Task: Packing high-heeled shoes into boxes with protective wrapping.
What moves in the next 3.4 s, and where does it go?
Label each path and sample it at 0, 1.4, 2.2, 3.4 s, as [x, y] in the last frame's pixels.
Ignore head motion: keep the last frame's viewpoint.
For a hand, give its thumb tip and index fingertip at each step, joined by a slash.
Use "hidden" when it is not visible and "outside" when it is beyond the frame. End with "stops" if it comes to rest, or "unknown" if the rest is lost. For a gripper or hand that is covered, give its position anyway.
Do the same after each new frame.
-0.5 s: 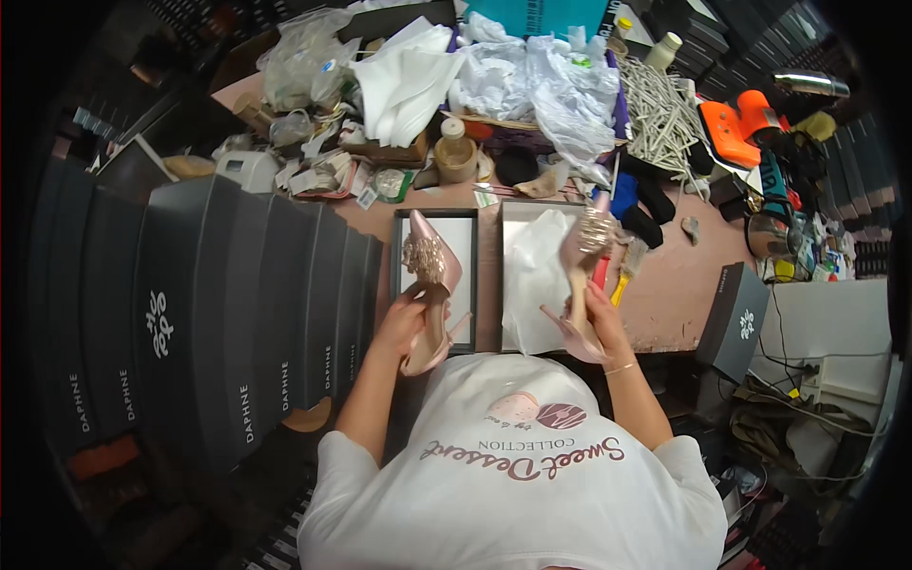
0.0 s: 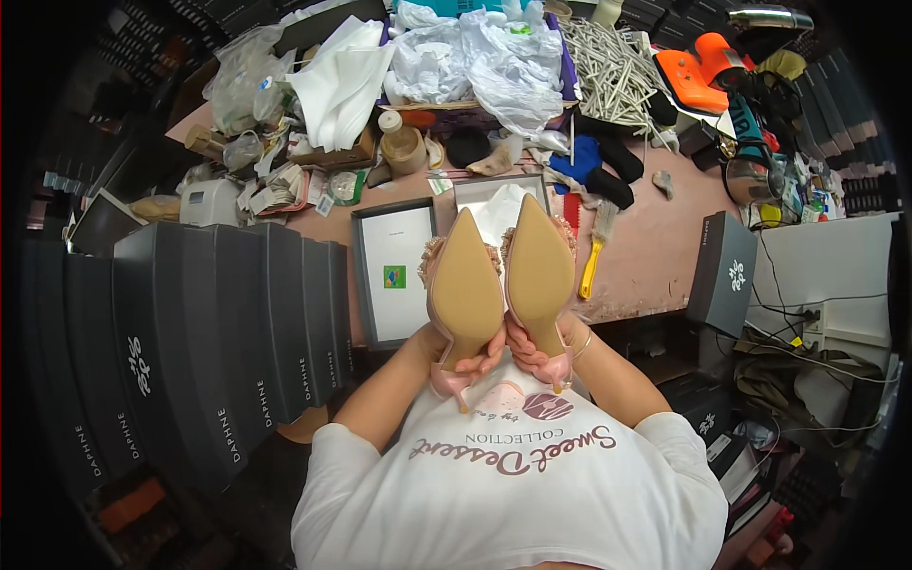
pink high-heeled shoe: [465, 296] [454, 350] [456, 342] [451, 342]
pink high-heeled shoe: [540, 282] [498, 261] stops
small beige cleaning cloth: [497, 155] [497, 155] [459, 229] [448, 174]
left hand: [477, 315]/[488, 352] [412, 309]/[432, 289] [412, 312]/[440, 283] [399, 320]/[427, 294]
right hand: [517, 300]/[514, 322] [486, 193]/[481, 188] [466, 238]/[458, 226] [453, 184]/[444, 178]

